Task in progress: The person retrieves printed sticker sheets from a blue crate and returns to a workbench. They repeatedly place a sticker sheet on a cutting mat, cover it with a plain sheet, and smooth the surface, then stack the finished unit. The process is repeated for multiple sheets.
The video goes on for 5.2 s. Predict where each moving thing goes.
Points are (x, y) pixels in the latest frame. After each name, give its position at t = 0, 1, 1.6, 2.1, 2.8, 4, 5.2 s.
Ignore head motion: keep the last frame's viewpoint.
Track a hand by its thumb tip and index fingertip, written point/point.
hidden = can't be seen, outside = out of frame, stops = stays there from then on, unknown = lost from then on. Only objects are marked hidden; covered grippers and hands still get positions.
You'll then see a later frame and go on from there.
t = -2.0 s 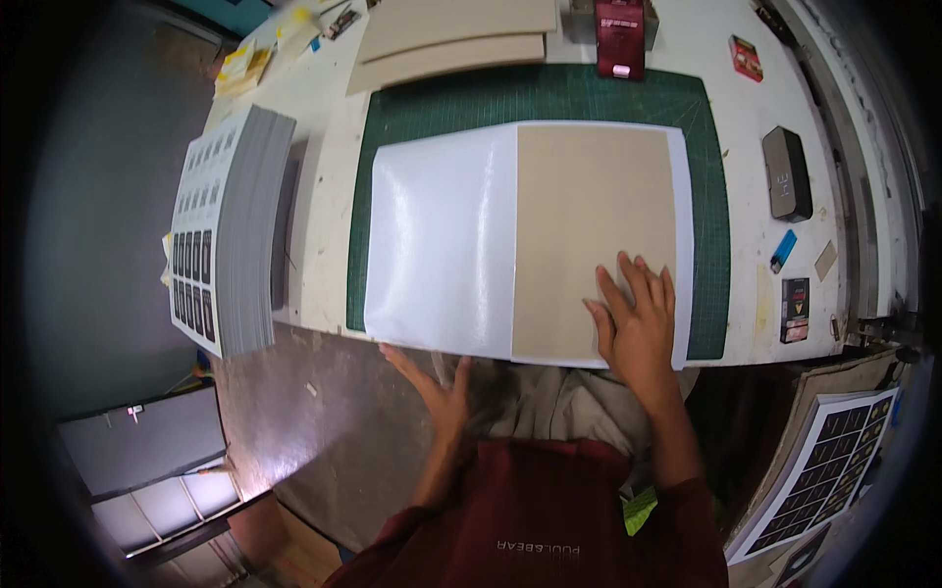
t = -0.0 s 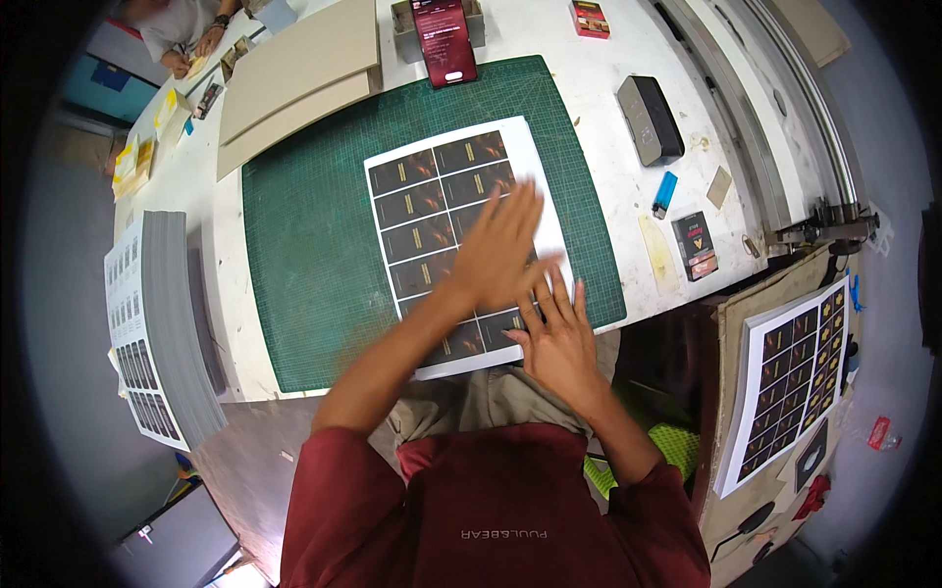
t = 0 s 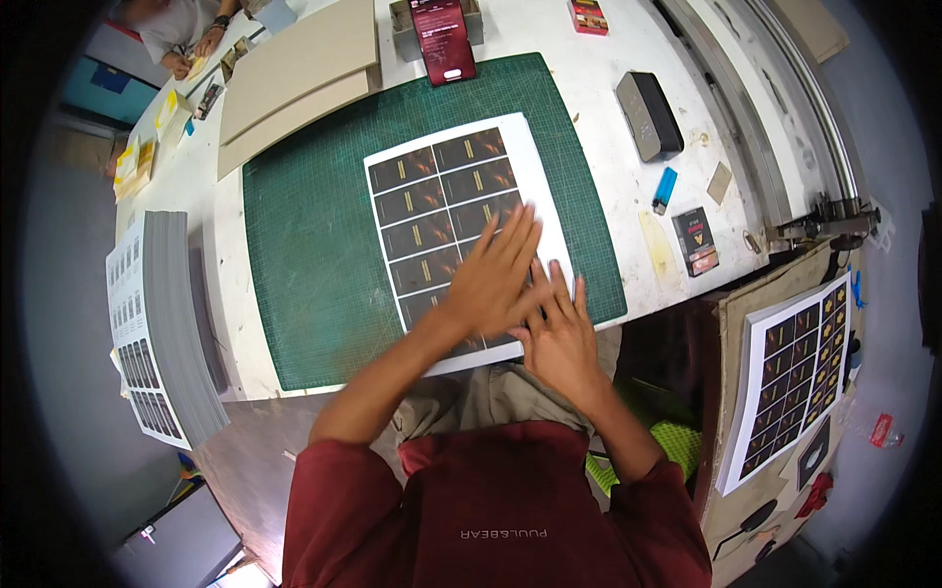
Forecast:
black-printed glossy sticker sheet: (793, 376) (774, 371) (770, 383) (922, 333) (809, 86) (253, 229) (353, 274)
left hand: (547, 275)/(526, 211) (411, 262)/(374, 228) (394, 253)/(359, 222) (633, 162)/(646, 91) (783, 92)/(767, 96) (188, 326)/(167, 274) (297, 297)/(289, 272)
right hand: (513, 329)/(522, 278) (787, 420)/(778, 446) (795, 444)/(793, 455) unknown

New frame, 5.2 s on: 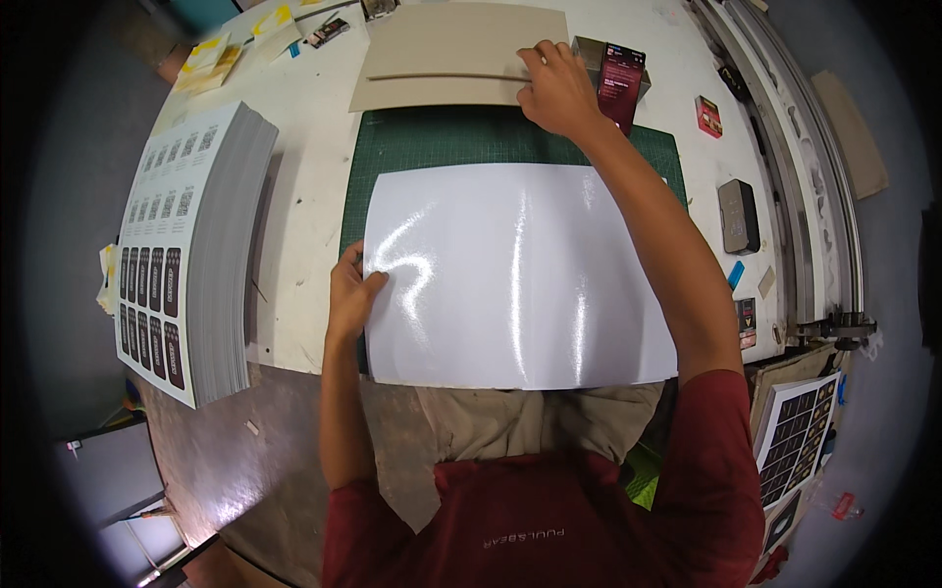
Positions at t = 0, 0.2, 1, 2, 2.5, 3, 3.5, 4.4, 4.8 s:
black-printed glossy sticker sheet: (523, 276) (512, 275) (542, 308) (542, 308) (542, 308) (542, 308) (542, 308) (548, 293) (612, 276)
plain tan cardboard sheet: (464, 41) (468, 42) (682, 256) (603, 271) (602, 273) (602, 274) (600, 276) (600, 276) hidden
left hand: (383, 276)/(378, 245) (384, 276)/(379, 243) (413, 288)/(393, 261) (543, 355)/(533, 305) (543, 352)/(541, 309) (543, 352)/(541, 308) (544, 351)/(539, 308) (511, 325)/(407, 305) (587, 305)/(546, 237)
right hand: (534, 87)/(527, 60) (529, 83)/(520, 62) (764, 238)/(774, 215) (662, 216)/(668, 200) (659, 217)/(666, 200) (657, 219)/(664, 202) (634, 260)/(643, 238) (612, 310)/(610, 288) (673, 347)/(690, 310)

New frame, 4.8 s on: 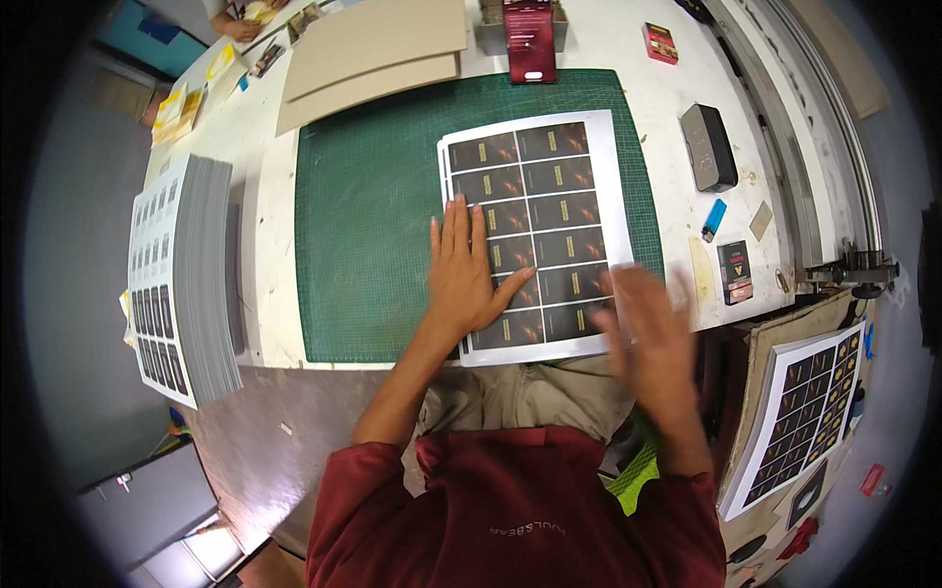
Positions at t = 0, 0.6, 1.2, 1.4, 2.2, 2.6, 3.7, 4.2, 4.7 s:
black-printed glossy sticker sheet: (536, 238) (529, 235) (532, 220) (532, 220) (532, 220) (532, 220) (532, 220) (532, 220) hidden
black-printed glossy sticker sheet: (802, 415) (802, 415) (795, 413) (784, 408) (788, 417) (884, 421) (828, 132) (728, 93) (483, 219)
left hand: (529, 271)/(473, 208) (623, 224)/(601, 167) (638, 327)/(637, 267) (638, 326)/(634, 265) (615, 321)/(614, 264) (634, 340)/(654, 287) (793, 148)/(786, 142) (632, 72)/(597, 32) (302, 256)/(284, 193)
right hand: (622, 310)/(634, 265) (572, 336)/(582, 297) (815, 442)/(815, 459) (802, 450)/(794, 471) (810, 473)/(810, 480) unknown

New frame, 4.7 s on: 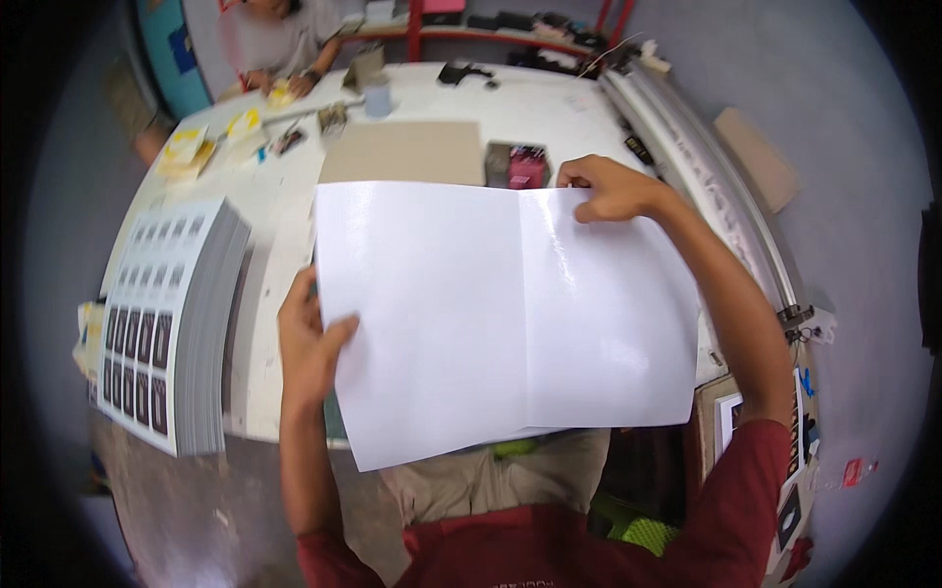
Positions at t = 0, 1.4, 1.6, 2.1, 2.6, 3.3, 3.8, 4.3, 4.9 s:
black-printed glossy sticker sheet: (508, 312) (424, 331) (421, 336) (449, 359) stops
plain tan cardboard sheet: (405, 151) (401, 160) (397, 158) (397, 150) (419, 214) (457, 208) (561, 282) (528, 326) (523, 332)
left hand: (356, 322)/(341, 266) (342, 329)/(341, 303) (342, 328)/(341, 302) (327, 308)/(299, 296) (334, 301)/(312, 289) (366, 289)/(377, 272) (461, 374)/(462, 359) (474, 389)/(468, 363) (481, 401)/(471, 362)
right hand: (587, 218)/(571, 198) (445, 197)/(445, 177) (444, 198)/(442, 191) (494, 199)/(500, 193) (455, 229)/(466, 235) (655, 237)/(598, 192) (615, 312)/(615, 302) (596, 335)/(597, 324) (590, 337)/(591, 327)

